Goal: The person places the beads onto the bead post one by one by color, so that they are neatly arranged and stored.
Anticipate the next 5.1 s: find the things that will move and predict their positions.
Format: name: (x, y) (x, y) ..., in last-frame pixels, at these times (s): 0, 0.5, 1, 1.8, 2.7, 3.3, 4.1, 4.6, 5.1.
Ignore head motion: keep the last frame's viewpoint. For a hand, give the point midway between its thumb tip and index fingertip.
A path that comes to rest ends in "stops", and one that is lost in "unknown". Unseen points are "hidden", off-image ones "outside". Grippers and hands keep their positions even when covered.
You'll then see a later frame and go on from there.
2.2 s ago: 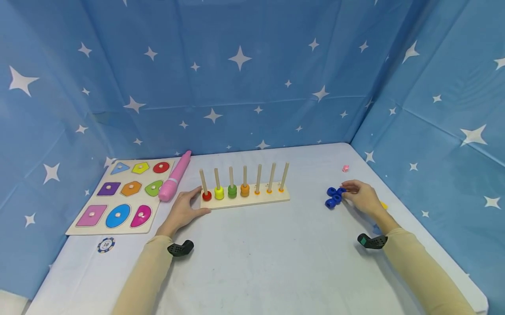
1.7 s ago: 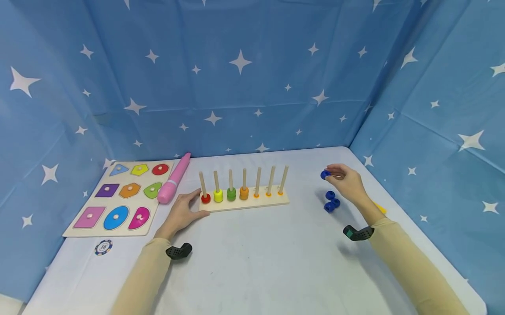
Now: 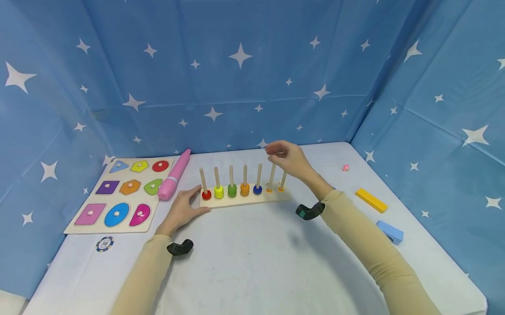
blue wooden bead: (337, 199) (337, 199) (337, 199) (336, 199) (325, 176) (289, 157) (261, 162) (257, 186) (257, 186)
right hand: (272, 152) (308, 152) (334, 169) (342, 196) (331, 174) (295, 154) (266, 159) (270, 155) (304, 152)

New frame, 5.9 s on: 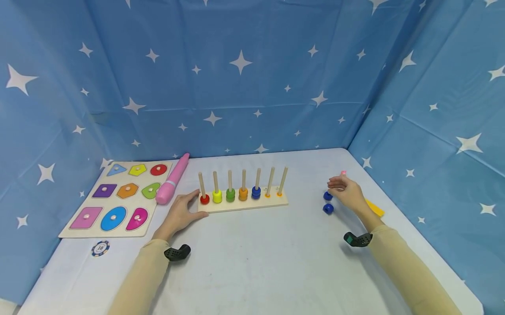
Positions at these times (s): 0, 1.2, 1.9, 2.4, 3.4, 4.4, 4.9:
blue wooden bead: (327, 196) (312, 173) (269, 161) (259, 168) (256, 185) stops
right hand: (334, 185) (318, 170) (274, 158) (264, 163) (320, 179) (328, 205) (326, 199)

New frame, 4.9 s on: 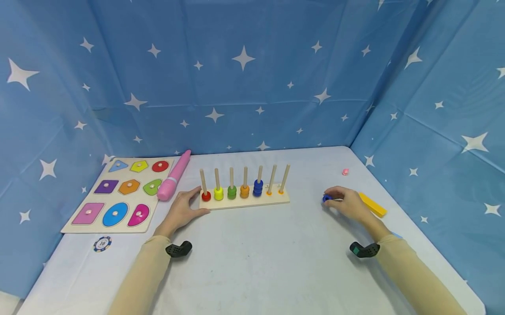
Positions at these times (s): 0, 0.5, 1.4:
blue wooden bead: (327, 199) (309, 166) (263, 163)
right hand: (328, 198) (313, 163) (265, 162)

